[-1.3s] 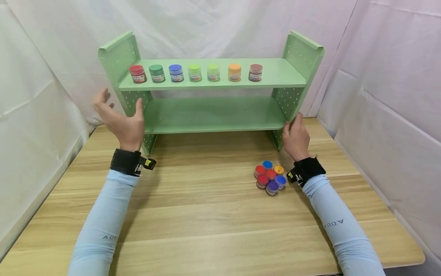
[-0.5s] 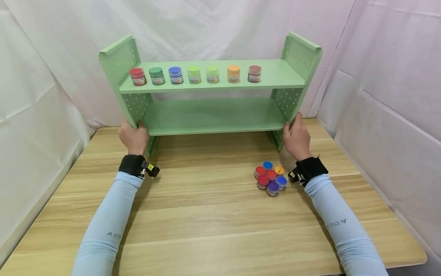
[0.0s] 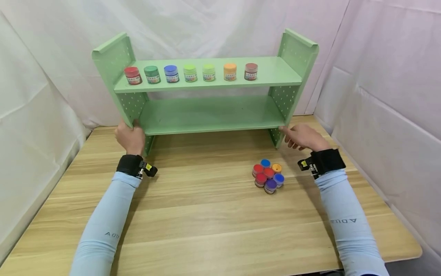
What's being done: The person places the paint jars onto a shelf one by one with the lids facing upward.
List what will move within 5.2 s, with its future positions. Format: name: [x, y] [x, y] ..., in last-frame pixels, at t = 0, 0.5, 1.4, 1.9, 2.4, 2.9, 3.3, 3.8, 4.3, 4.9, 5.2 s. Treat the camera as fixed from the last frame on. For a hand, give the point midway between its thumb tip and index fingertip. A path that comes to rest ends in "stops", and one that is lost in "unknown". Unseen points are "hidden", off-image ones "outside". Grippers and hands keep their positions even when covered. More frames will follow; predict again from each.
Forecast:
small paint jar with orange lid: [276, 169] [276, 168] [274, 159] [273, 157] [273, 156] [272, 153] [272, 143] [276, 130] [275, 119] [271, 116] [271, 114]
right hand: [283, 136] [279, 169] [275, 158] [272, 155] [272, 157] [272, 153] [271, 144] [274, 131] [275, 117] [272, 115] [271, 114]

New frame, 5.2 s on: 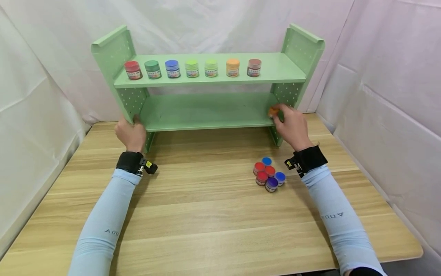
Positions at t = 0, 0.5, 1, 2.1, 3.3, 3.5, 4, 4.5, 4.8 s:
right hand: [274, 111] [275, 110] [277, 110] [276, 125] [266, 162] [265, 161] [264, 162] [264, 157] [264, 154]

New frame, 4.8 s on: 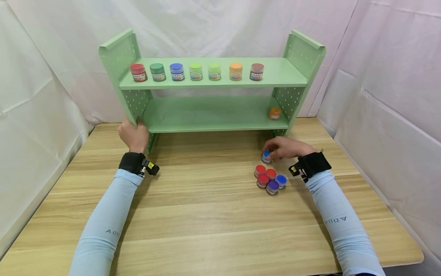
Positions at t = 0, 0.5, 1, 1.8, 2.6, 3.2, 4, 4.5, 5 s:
small paint jar with light blue lid: [267, 156] [266, 156] [267, 156] [267, 154] [269, 147] [270, 138] [266, 116] [263, 115] [262, 114]
right hand: [266, 156] [267, 156] [266, 157] [267, 154] [268, 148] [270, 138] [266, 115] [263, 112] [261, 112]

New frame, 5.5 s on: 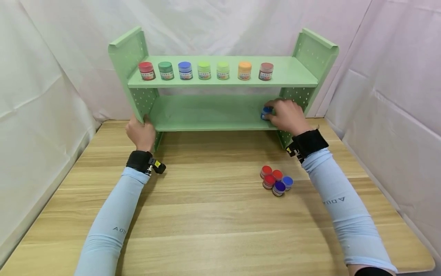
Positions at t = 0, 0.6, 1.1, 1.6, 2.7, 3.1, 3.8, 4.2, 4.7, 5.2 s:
small paint jar with royal blue lid: [287, 183] [287, 183] [287, 183] [287, 183] [288, 180] [288, 175] [284, 163] [282, 159] [280, 158] [278, 158]
right hand: [266, 111] [276, 109] [272, 144] [279, 169] [288, 176] [287, 171] [285, 161] [283, 155] [280, 154] [278, 158]

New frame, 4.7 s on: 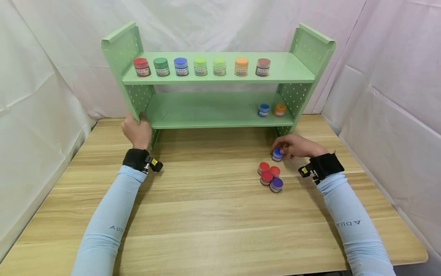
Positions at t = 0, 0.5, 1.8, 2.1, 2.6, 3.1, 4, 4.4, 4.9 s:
small paint jar with royal blue lid: [277, 155] [275, 155] [274, 153] [274, 153] [274, 148] [272, 144] [265, 130] [257, 122] [252, 116]
right hand: [278, 151] [275, 155] [275, 153] [275, 152] [274, 149] [272, 144] [265, 131] [257, 122] [250, 115]

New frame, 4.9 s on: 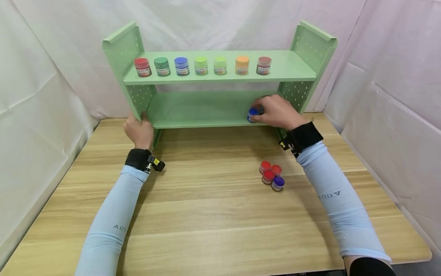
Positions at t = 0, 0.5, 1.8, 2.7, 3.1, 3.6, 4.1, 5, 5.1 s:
small paint jar with red lid: [265, 167] [265, 167] [265, 167] [265, 167] [265, 167] [264, 168] [264, 167] [266, 156] [266, 157]
right hand: [251, 114] [249, 108] [250, 106] [257, 149] [262, 163] [263, 166] [263, 168] [265, 155] [265, 155]

